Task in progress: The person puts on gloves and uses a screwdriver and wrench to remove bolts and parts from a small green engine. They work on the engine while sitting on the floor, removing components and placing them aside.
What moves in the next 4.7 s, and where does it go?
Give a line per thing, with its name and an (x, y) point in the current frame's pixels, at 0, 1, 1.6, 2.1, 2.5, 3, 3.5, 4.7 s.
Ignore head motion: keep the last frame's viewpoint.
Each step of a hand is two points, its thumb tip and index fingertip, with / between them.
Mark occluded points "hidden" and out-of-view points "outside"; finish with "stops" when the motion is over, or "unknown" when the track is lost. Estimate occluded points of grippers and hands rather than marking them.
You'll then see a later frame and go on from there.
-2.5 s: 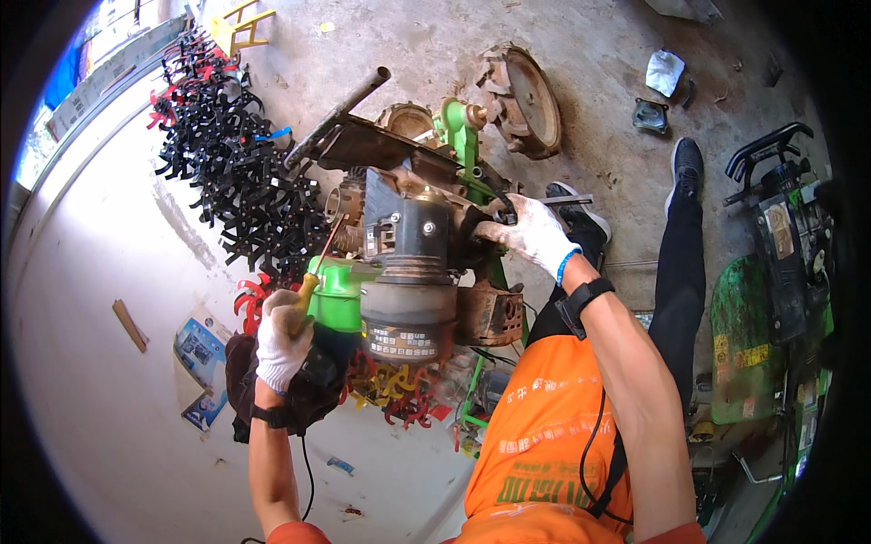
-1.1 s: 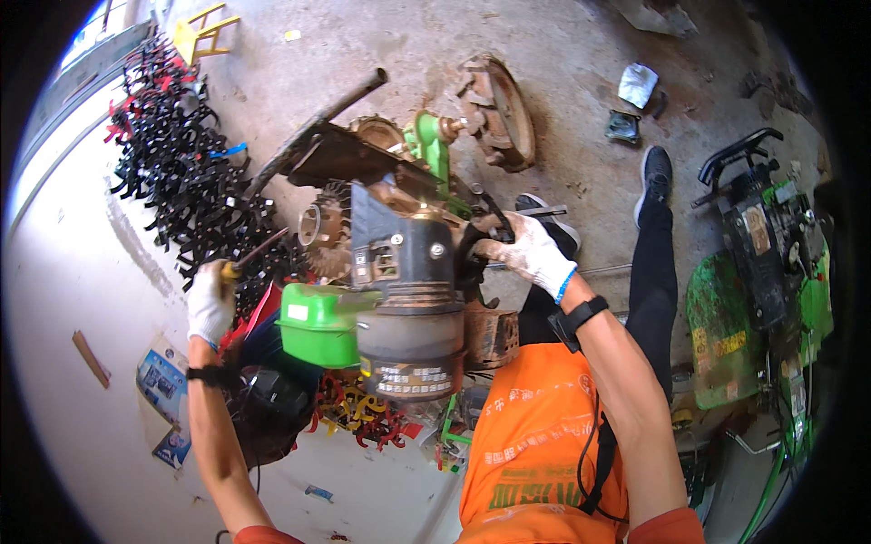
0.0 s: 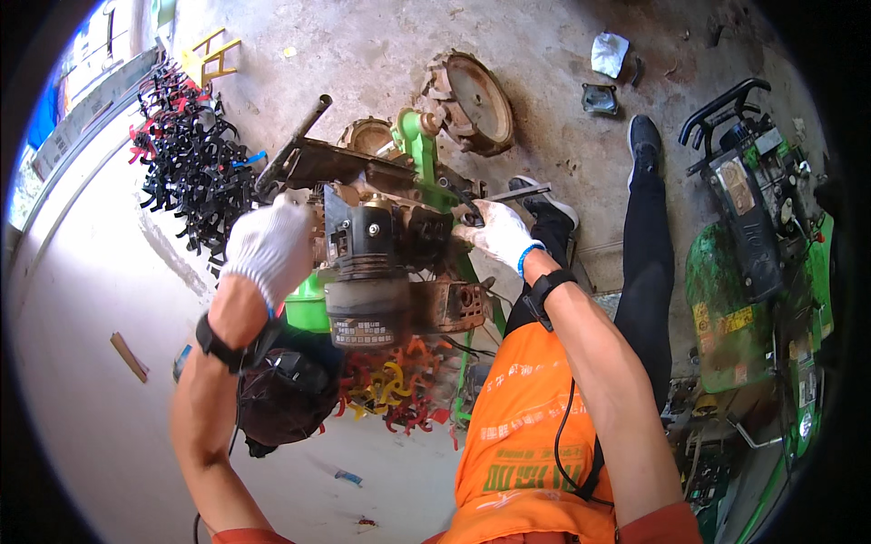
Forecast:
yellow-handled screwdriver: hidden (278, 263) (267, 257) (260, 263) (268, 265) (276, 267) (283, 269) (279, 261)
dark metal wrench: (467, 203) (471, 197) (473, 192) (474, 201) (490, 198) (482, 200) (457, 197) (454, 191)
left hand: (297, 236)/(295, 231) (259, 286)/(260, 274) (247, 285)/(245, 275) (252, 299)/(253, 279) (276, 268)/(279, 254) (298, 267)/(297, 259) (273, 308)/(275, 282) (268, 291)/(262, 272)
right hand: (456, 231)/(462, 211) (447, 227)/(468, 210) (454, 225)/(466, 211) (456, 229)/(472, 210) (473, 231)/(488, 215) (463, 233)/(481, 214) (437, 234)/(458, 214) (436, 233)/(457, 200)

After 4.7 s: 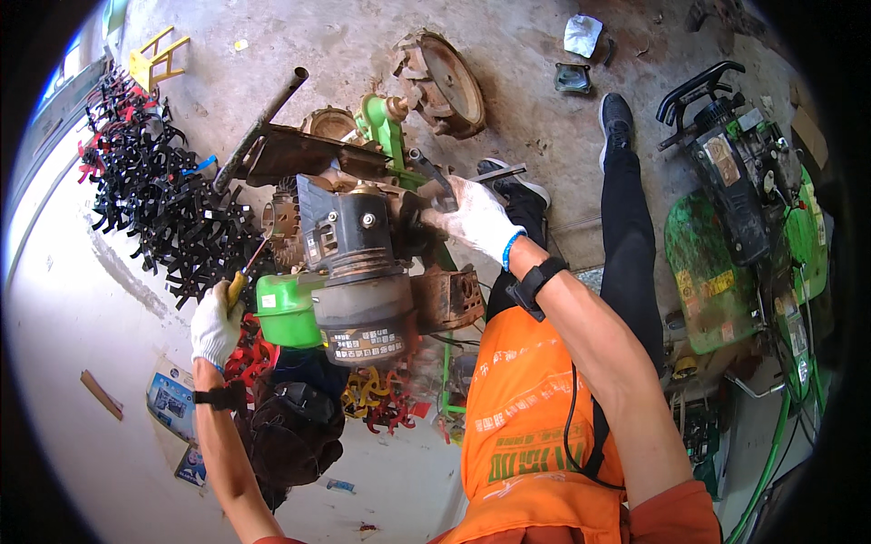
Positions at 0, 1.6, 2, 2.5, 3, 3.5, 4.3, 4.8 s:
yellow-handled screwdriver: (245, 271) (251, 284) (253, 284) (273, 271) (216, 281) (242, 147) (276, 270) (261, 284)
dark metal wrench: (435, 175) (428, 198) (432, 201) (435, 200) (447, 195) (449, 199) (443, 196) (447, 185)
left hand: (237, 306)/(227, 285) (247, 325)/(235, 302) (250, 328)/(234, 302) (286, 308)/(272, 270) (223, 324)/(194, 290) (276, 155)/(248, 154) (281, 313)/(289, 284) (257, 332)/(251, 319)
right hand: (421, 222)/(437, 185) (422, 235)/(429, 226) (425, 238)/(431, 219) (433, 243)/(425, 228) (438, 232)/(426, 213) (437, 235)/(425, 218) (432, 230)/(425, 214) (431, 219)/(431, 214)

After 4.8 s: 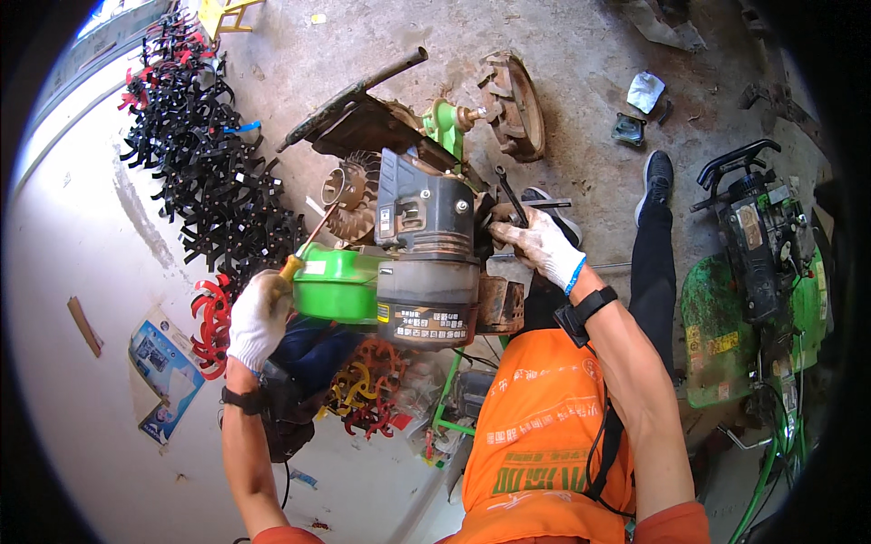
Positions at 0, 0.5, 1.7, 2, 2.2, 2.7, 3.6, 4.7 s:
yellow-handled screwdriver: (302, 250) (285, 197) (323, 179) (374, 168) (365, 170) (288, 251) (256, 245) (326, 230)
rusty finned flywheel with starter cup: (351, 194) (343, 199) (368, 187) (376, 200) (376, 181) (342, 196) (342, 197) (358, 190)
left hand: (284, 299)/(282, 284) (260, 197)/(262, 187) (317, 196)/(292, 185) (382, 171)/(356, 163) (367, 221)/(358, 205) (259, 301)/(257, 271) (237, 293)/(230, 263) (313, 286)/(322, 232)
right hand: (493, 227)/(491, 223) (499, 237)/(495, 223) (490, 225)/(501, 220) (488, 225)/(498, 220) (489, 224)/(496, 218) (489, 224)/(500, 219) stops

